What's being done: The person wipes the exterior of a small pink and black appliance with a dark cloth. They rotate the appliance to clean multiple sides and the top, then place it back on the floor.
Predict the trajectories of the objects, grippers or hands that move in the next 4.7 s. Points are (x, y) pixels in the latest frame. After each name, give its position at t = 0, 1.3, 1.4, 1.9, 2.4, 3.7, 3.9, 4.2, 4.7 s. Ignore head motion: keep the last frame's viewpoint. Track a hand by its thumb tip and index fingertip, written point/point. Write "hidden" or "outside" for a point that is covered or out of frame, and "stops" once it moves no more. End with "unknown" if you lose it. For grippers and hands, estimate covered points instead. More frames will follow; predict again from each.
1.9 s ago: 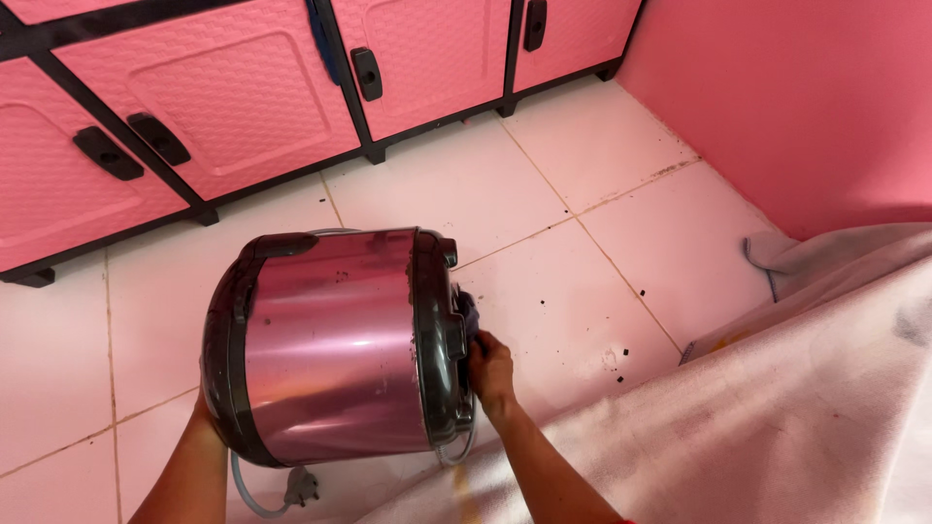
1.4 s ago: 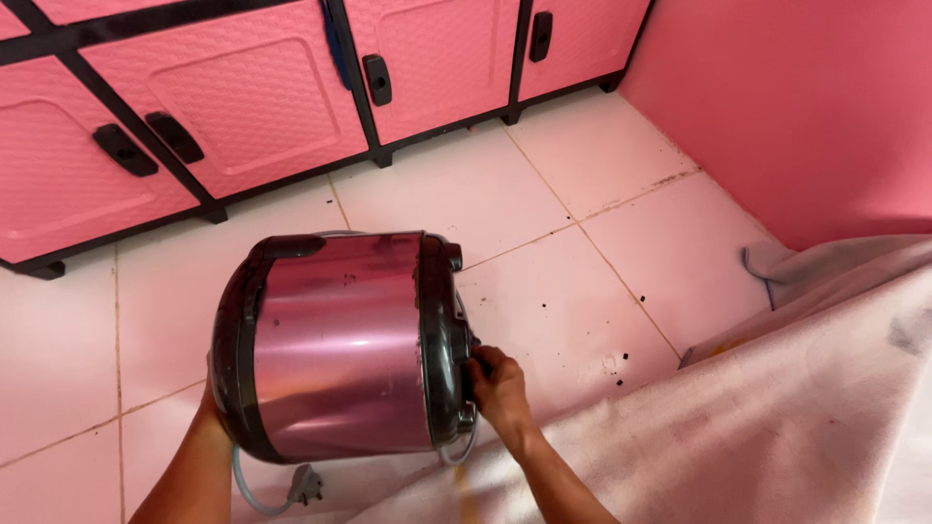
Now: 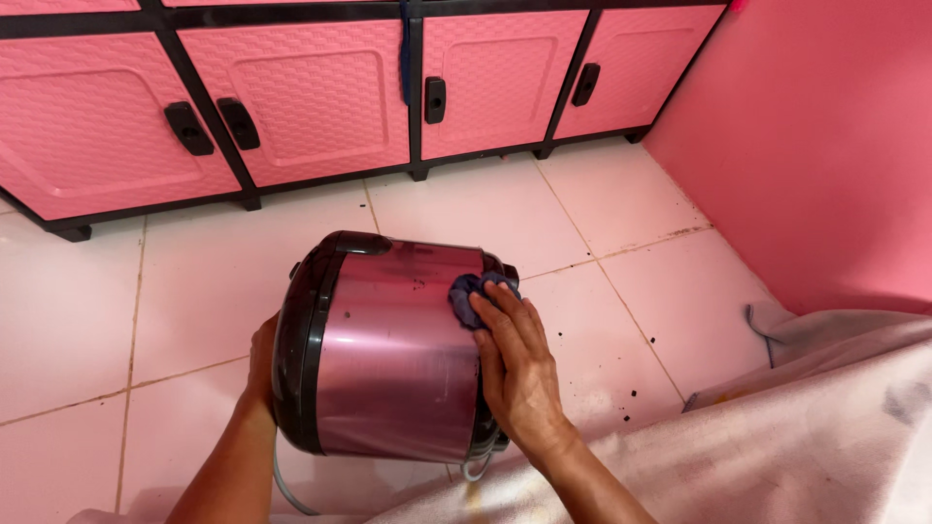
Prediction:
pink and black rice cooker: (387, 349) (387, 355) (389, 349) (392, 337) (377, 345) (400, 324) (400, 326) (408, 333) (405, 336)
dark blue wiping cloth: (475, 297) (524, 355) (523, 311) (539, 375) (517, 428) (508, 428) (519, 425) (516, 340) (514, 336)
grey power cord with plug: (288, 495) (288, 495) (288, 495) (288, 495) (288, 495) (288, 495) (288, 495) (263, 447) (329, 270)
left hand: (300, 312)/(307, 313) (302, 323)/(309, 329) (300, 323)/(309, 330) (296, 313)/(308, 321) (282, 311)/(302, 306) (302, 312)/(307, 314) (302, 315)/(307, 316) (299, 356)/(280, 319) (409, 312)/(390, 275)
right hand: (483, 327)/(477, 297) (527, 336)/(521, 312) (535, 340)/(523, 319) (527, 386)/(532, 378) (508, 427)/(513, 417) (519, 415)/(510, 411) (514, 405)/(526, 411) (506, 340)/(512, 327) (505, 337)/(508, 326)

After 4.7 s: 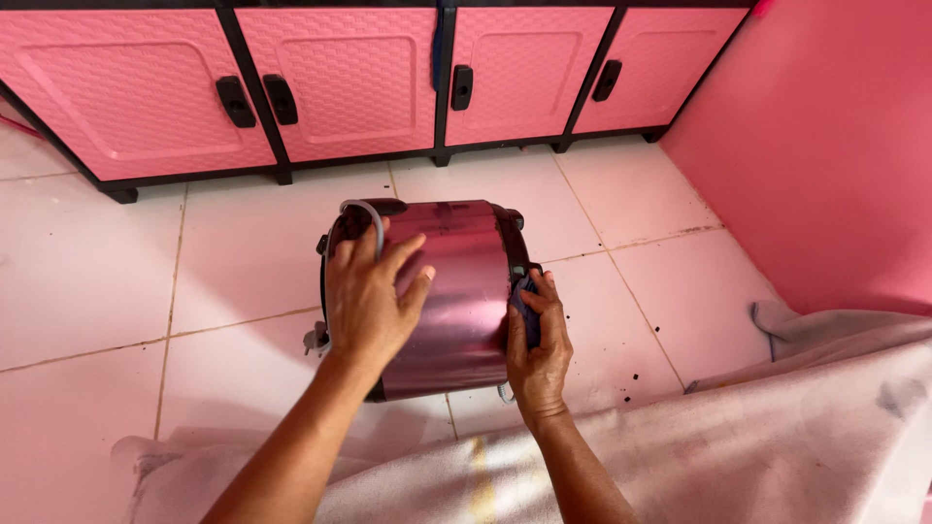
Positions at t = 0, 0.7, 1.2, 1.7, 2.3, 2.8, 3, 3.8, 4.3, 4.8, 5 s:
pink and black rice cooker: (425, 298) (424, 298) (424, 299) (423, 300) (427, 310) (428, 315) (427, 313) (433, 320) (446, 295) (454, 287) (458, 291)
dark blue wiping cloth: (526, 306) (504, 251) (491, 240) (493, 236) (485, 234) (515, 230) (495, 294) (541, 256) (575, 285) (569, 332) (561, 345)
grey power cord with plug: (370, 218) (313, 357) (307, 366) (303, 355) (353, 355) (364, 341) (363, 335) (376, 304) (422, 326) (578, 293) (401, 426)
left hand: (431, 276)/(415, 241) (433, 278)/(428, 236) (427, 277)/(425, 237) (425, 277)/(428, 239) (478, 270)/(473, 232) (476, 272)/(481, 244) (475, 272)/(477, 243) (403, 275)/(350, 246) (464, 263)/(409, 194) (531, 333)/(502, 244) (539, 359)/(523, 272)
right hand: (517, 306)/(521, 296) (456, 298)/(455, 260) (448, 279)/(447, 248) (461, 264)/(464, 237) (495, 247)/(490, 224) (525, 232)/(520, 218) (505, 327)/(497, 290) (527, 257)/(542, 235) (574, 294)/(571, 272) (566, 344)/(562, 323) (560, 352)/(557, 333)

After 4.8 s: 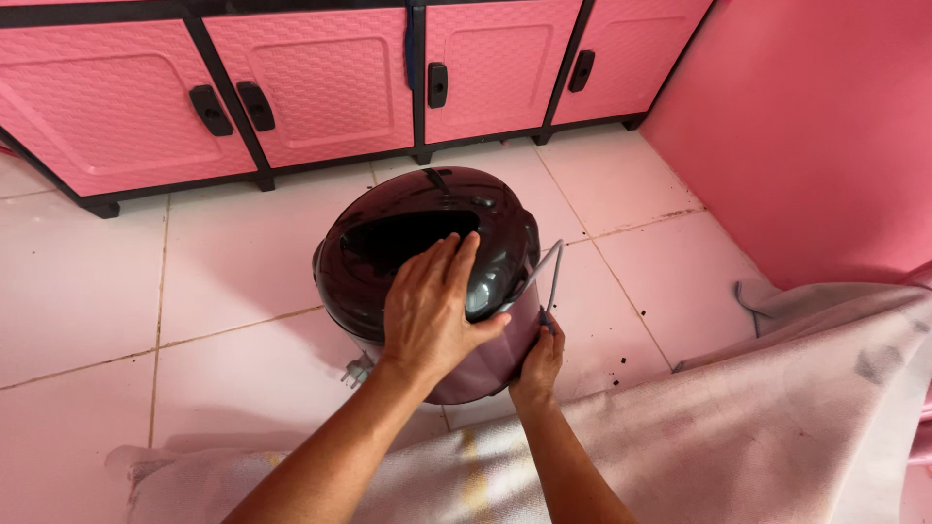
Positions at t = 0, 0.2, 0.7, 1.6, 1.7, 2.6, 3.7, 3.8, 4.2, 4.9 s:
pink and black rice cooker: (431, 282) (436, 287) (441, 285) (447, 283) (454, 288) (461, 290) stops
dark blue wiping cloth: (548, 322) (541, 336) (524, 352) (560, 337) (558, 292) (403, 265) (402, 220) (451, 222) (388, 204) (456, 186)
grey power cord with plug: (536, 274) (373, 414) stops
left hand: (503, 320)/(469, 235) (513, 345)/(492, 261) (511, 369)/(533, 274) (513, 361)/(521, 277) (525, 376)/(525, 290) (398, 288)/(370, 248) (418, 290)/(372, 238) (424, 284)/(372, 238) stops
right hand: (544, 333)/(540, 313) (540, 342)/(537, 325) (533, 341)/(528, 329) (566, 335)/(547, 325) (568, 304)/(557, 280) (418, 281)/(411, 260) (401, 247)/(389, 229) (463, 237)/(452, 219) (381, 225)/(378, 213) (458, 194)/(456, 184)

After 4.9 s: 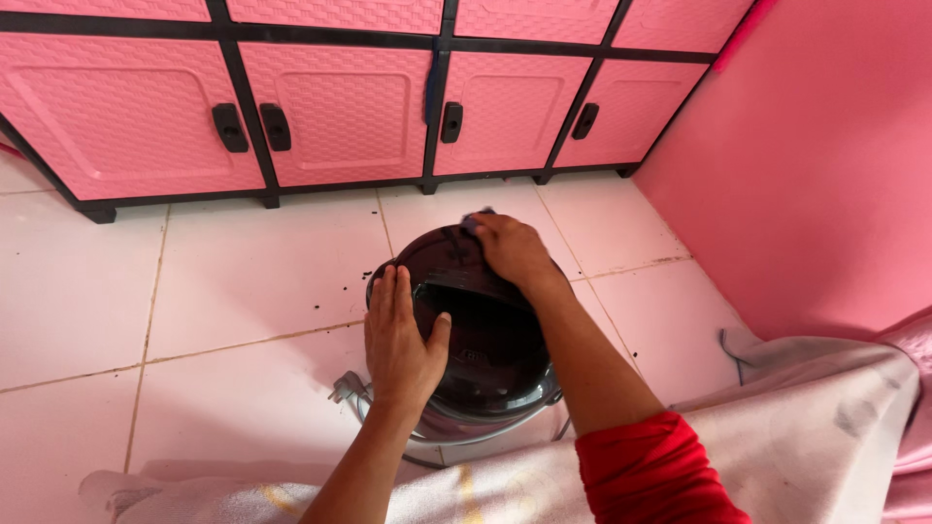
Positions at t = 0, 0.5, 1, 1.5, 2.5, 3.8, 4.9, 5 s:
dark blue wiping cloth: (475, 221) (560, 332) (482, 346) (470, 348) (489, 388) (389, 285) (500, 242) (513, 236)
left hand: (443, 316)/(398, 267) (441, 318)/(401, 267) (444, 318)/(404, 268) (428, 310)/(404, 267) (490, 357)/(481, 345) (399, 304)/(392, 296) (446, 287)/(435, 251) (447, 293)/(431, 260)
right hand: (477, 229)/(474, 219) (549, 357)/(553, 326) (468, 407)/(442, 370) (460, 407)/(444, 363) (517, 342)/(514, 307) (521, 297)/(526, 269) (465, 266)/(464, 239) (508, 260)/(500, 242)

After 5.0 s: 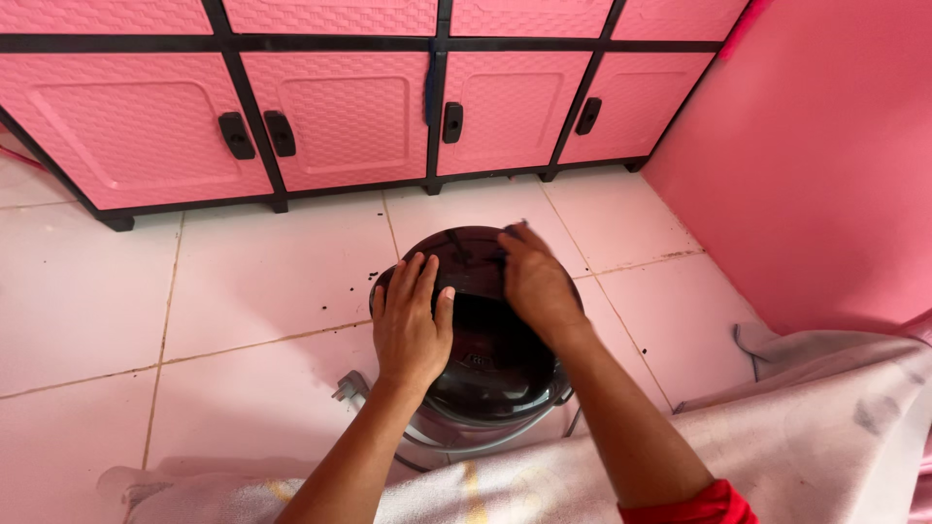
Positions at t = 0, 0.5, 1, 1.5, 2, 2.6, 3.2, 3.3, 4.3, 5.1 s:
dark blue wiping cloth: (515, 233) (465, 231) (566, 278) (572, 335) (549, 355) (526, 405) (576, 350) (598, 335) (472, 384) (596, 335)
right hand: (511, 257)/(502, 239) (488, 253)/(468, 232) (576, 298)/(567, 273) (574, 364)/(567, 340) (547, 392)/(530, 371) (529, 432)/(512, 425) (577, 381)/(562, 370) (589, 366)/(584, 344) (478, 425)/(467, 402) (588, 353)/(588, 330)

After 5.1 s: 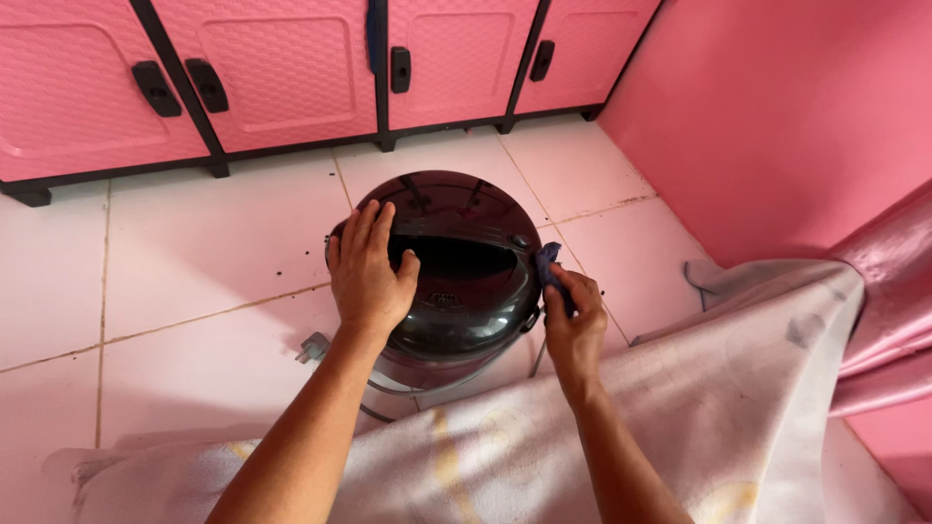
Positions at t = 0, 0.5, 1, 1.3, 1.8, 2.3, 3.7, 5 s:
dark blue wiping cloth: (550, 269) (555, 251) (540, 219) (531, 215) (447, 167) (356, 192) (547, 316) (541, 360)
grey power cord with plug: (377, 413) (377, 413) (377, 413) (377, 413) (377, 413) (377, 413) (377, 413) (491, 392)
left hand: (406, 256)/(384, 207) (411, 256)/(389, 206) (411, 255)/(389, 203) (411, 255)/(387, 204) (411, 257)/(386, 204) (396, 248)/(341, 180) (461, 381)/(463, 335) (480, 402)/(487, 386)
right hand: (544, 287)/(542, 265) (556, 267)/(560, 248) (550, 237)/(546, 222) (536, 217)/(525, 206) (454, 182)/(449, 172) (368, 196)/(369, 198) (541, 326)/(546, 305) (562, 341)/(548, 334)

